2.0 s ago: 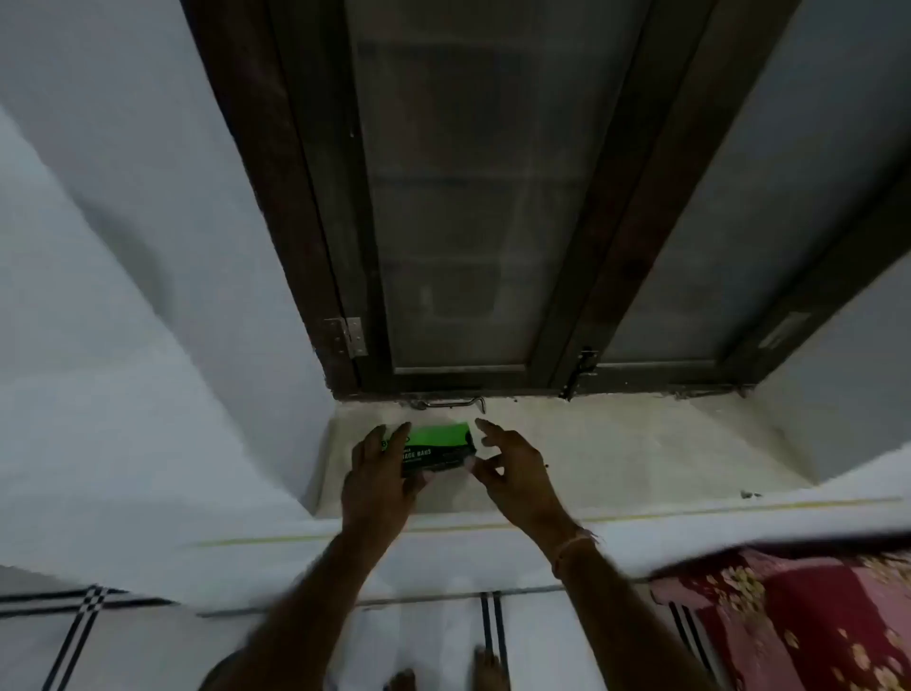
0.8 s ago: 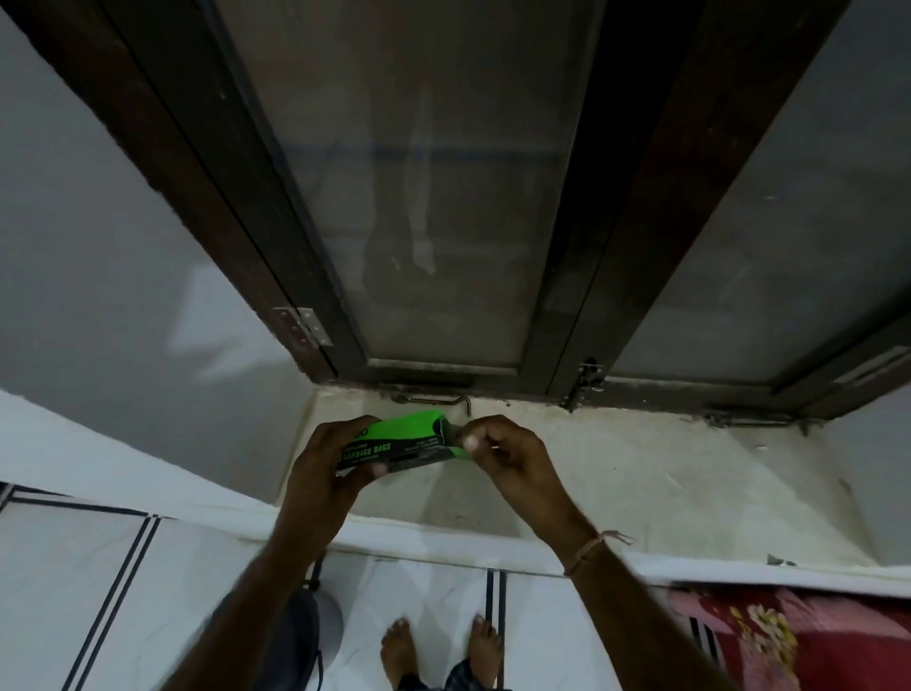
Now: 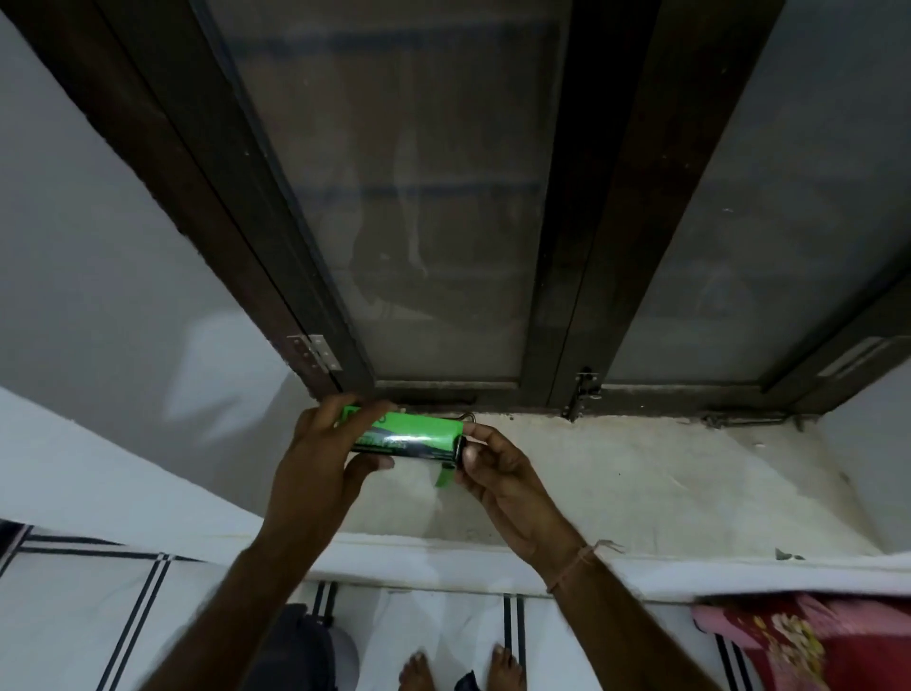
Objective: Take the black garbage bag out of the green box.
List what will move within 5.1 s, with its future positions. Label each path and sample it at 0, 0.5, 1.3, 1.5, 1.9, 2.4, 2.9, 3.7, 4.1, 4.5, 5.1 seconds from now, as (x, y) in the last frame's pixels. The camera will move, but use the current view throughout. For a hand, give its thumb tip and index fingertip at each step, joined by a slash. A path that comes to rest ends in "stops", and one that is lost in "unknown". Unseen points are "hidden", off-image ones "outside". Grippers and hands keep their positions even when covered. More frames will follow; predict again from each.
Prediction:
green and black garbage bag box: (403, 435) (389, 452) (384, 462) stops
roll of black garbage bags: hidden (460, 461) (444, 483) (437, 497) (431, 514) (418, 519) (416, 516) (420, 520) (417, 517) (403, 521) (364, 525)
single black garbage bag: hidden hidden hidden hidden hidden (466, 501) (466, 502) (464, 513) (463, 516) (452, 509) (421, 527)
left hand: (383, 462)/(385, 408) (372, 479)/(370, 433) (422, 452)/(425, 442) (411, 461)/(431, 453) (430, 477)/(439, 464) (407, 466)/(447, 465) (423, 469)/(447, 465) (420, 463)/(443, 463) (412, 468)/(440, 467) (390, 470)/(426, 465) (354, 469)/(399, 471)
right hand: (466, 451)/(457, 427) (478, 462)/(482, 457) (456, 469)/(451, 470) (470, 469)/(458, 475) (459, 462)/(446, 473) (472, 459)/(456, 466) (477, 445)/(465, 468) (442, 458)/(455, 489) (445, 456)/(437, 478) (454, 461)/(437, 464) (424, 460)/(400, 466)

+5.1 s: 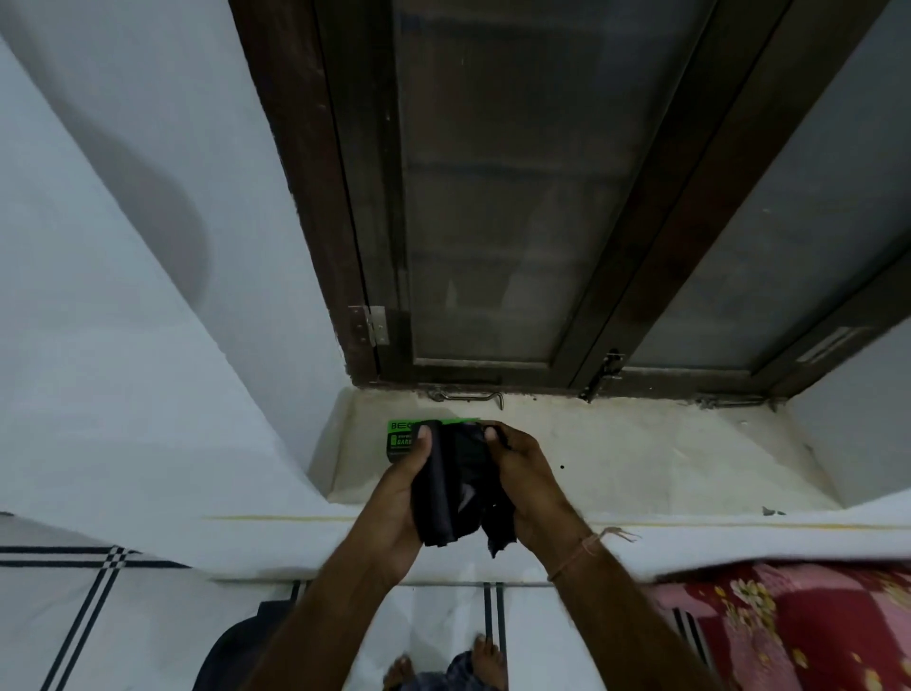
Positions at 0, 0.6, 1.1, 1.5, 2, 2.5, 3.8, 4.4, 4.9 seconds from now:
green and black garbage bag box: (408, 435) (408, 435) (408, 435) (408, 435) (408, 435) (408, 435) (408, 435) (440, 434) (444, 436)
roll of black garbage bags: (434, 484) (430, 514) (441, 497) (461, 494) (474, 497) (472, 483) (459, 456) (521, 444) (537, 451)
single black garbage bag: (483, 487) (484, 516) (495, 495) (512, 495) (517, 500) (525, 501) (547, 507) (566, 521) (587, 518)
left hand: (427, 431)/(460, 437) (422, 449)/(462, 456) (425, 436)/(467, 442) (442, 429)/(477, 440) (454, 433)/(493, 438) (435, 428)/(467, 433) (419, 403)/(426, 417) (447, 435)/(416, 409) (438, 458)/(431, 417)
right hand: (484, 426)/(458, 433) (477, 459)/(465, 460) (494, 437)/(470, 442) (484, 440)/(479, 452) (492, 449)/(488, 447) (516, 430)/(500, 445) (521, 447)/(503, 455) (542, 454)/(533, 438) (549, 459)/(545, 440)

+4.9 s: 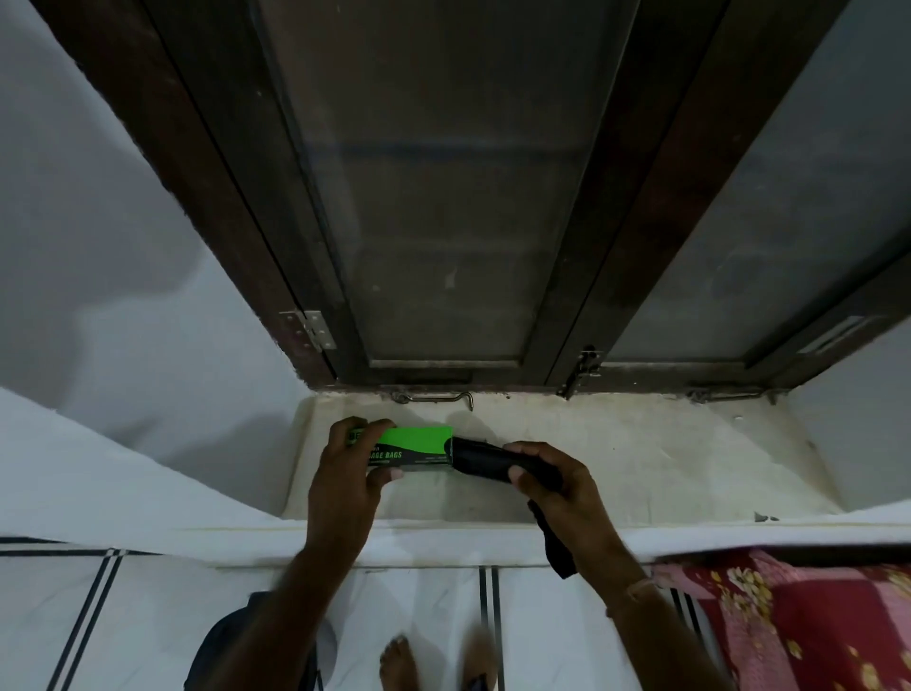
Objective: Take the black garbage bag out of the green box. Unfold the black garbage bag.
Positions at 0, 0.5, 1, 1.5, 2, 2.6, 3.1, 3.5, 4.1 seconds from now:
green and black garbage bag box: (403, 446) (415, 448) (424, 456) (416, 453) (417, 461) (406, 459) (395, 444) stops
single black garbage bag: (552, 539) (515, 521) (501, 520) (508, 516) (509, 516) (493, 519) (479, 512) (389, 618) outside
left hand: (396, 470)/(388, 426) (414, 472)/(396, 429) (417, 483)/(405, 438) (408, 484)/(392, 438) (409, 488)/(397, 441) (402, 485)/(388, 439) (397, 473)/(371, 432) (381, 570)/(385, 593) outside
right hand: (514, 472)/(509, 451) (482, 463)/(475, 441) (485, 454)/(485, 457) (489, 452)/(487, 432) (476, 455)/(472, 427) (461, 469)/(460, 440) (458, 452)/(460, 438) (382, 535)/(364, 530) outside

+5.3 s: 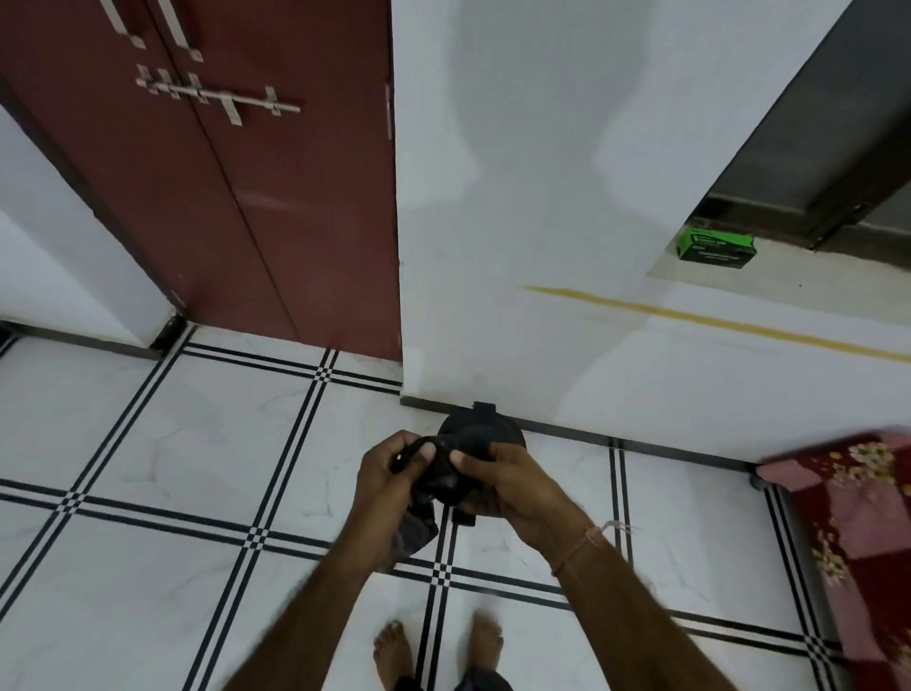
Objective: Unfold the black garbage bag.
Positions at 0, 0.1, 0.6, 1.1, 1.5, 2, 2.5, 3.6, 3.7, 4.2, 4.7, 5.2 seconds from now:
single black garbage bag: (431, 487) (431, 485) (441, 470) (462, 491) (479, 477) (488, 482) (507, 480) (527, 462) (523, 460) (532, 431) (508, 456) (512, 461)
left hand: (432, 449)/(438, 461) (427, 443)/(434, 453) (423, 427)/(428, 436) (452, 429)/(440, 417) (459, 407)/(490, 413) (482, 413)/(496, 415) (481, 413)/(502, 420) (525, 419)/(530, 415) (527, 409)/(528, 403) (510, 414)/(522, 428) (430, 416)/(460, 426) (409, 450)/(426, 451)
right hand: (452, 458)/(444, 453) (457, 462)/(449, 452) (463, 457)/(456, 460) (478, 428)/(477, 446) (505, 411)/(478, 438) (494, 419)/(488, 425) (504, 423)/(493, 432) (542, 359)/(542, 374) (545, 382)/(546, 392) (551, 407)/(541, 424) (557, 427)/(544, 440) (623, 404)/(615, 419)

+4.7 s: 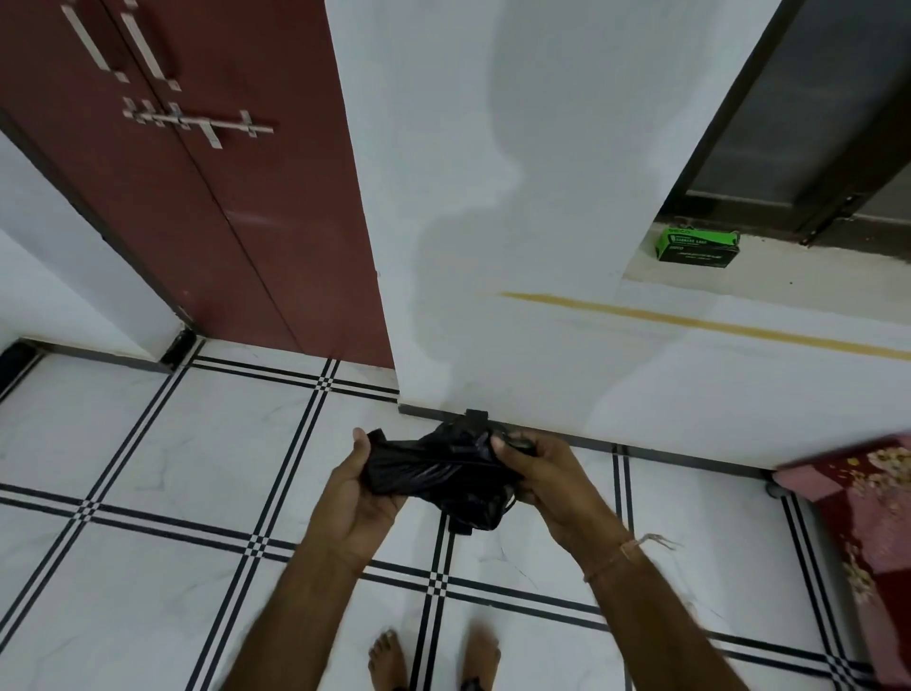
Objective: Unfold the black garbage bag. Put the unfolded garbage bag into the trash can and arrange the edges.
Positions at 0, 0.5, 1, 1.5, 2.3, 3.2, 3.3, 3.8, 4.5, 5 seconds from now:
single black garbage bag: (446, 470) (456, 474) (461, 428) (443, 469) (445, 420) (453, 492) (455, 495) (487, 463) (492, 457) (473, 441)
left hand: (368, 430)/(397, 440) (353, 464)/(373, 464) (354, 442)/(367, 442) (329, 403)/(351, 412) (354, 413)/(376, 438) (395, 442)/(397, 454) (410, 468)/(409, 467) (428, 432)/(441, 449) (456, 424)/(464, 431) (444, 419)/(450, 432)
right hand: (494, 440)/(486, 452) (575, 414)/(562, 430) (609, 356)/(596, 366) (506, 398)/(511, 374) (492, 474)/(500, 465) (514, 425)/(505, 423) (519, 431)/(510, 429) (528, 420)/(517, 429) (542, 429)/(516, 431) (535, 424)/(514, 421)

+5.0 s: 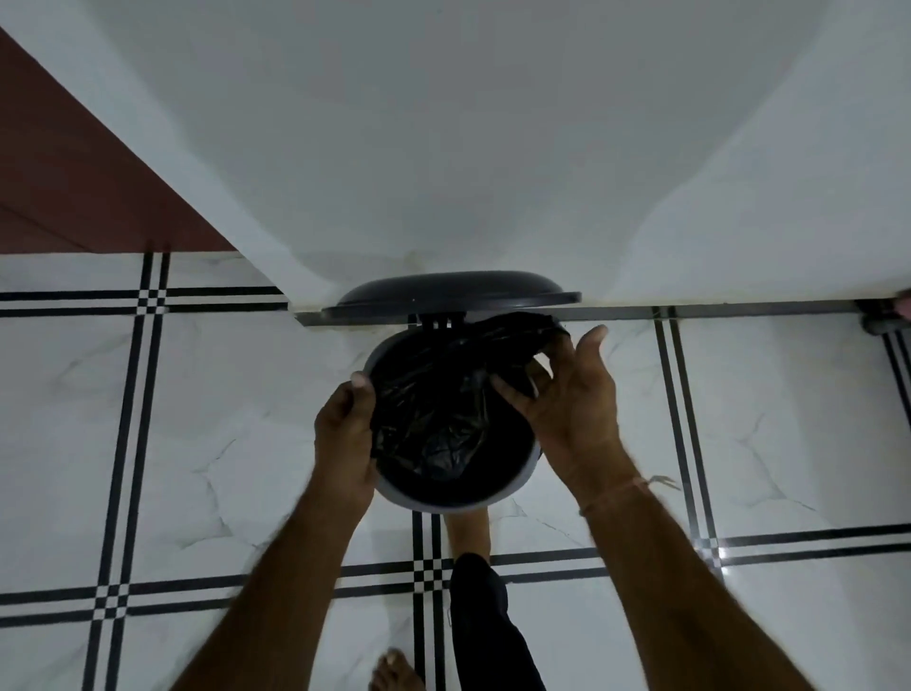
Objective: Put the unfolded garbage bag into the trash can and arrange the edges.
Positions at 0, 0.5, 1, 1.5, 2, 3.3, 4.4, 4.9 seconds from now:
single black garbage bag: (448, 399) (461, 424) (446, 428) (456, 432) (457, 431) (448, 399) (443, 396) (445, 403)
left hand: (362, 365)/(390, 381) (378, 395)/(379, 398) (326, 371)/(359, 383) (338, 389)/(377, 393) (339, 392)/(373, 401) (355, 363)/(367, 346) (354, 433)/(370, 425) (359, 474)/(360, 469)
right hand: (594, 332)/(532, 328) (569, 370)/(541, 379) (537, 434)/(544, 382) (547, 411)/(548, 421) (574, 391)/(572, 391) (530, 343)/(510, 326) (545, 382)/(542, 381) (550, 417)/(545, 428)

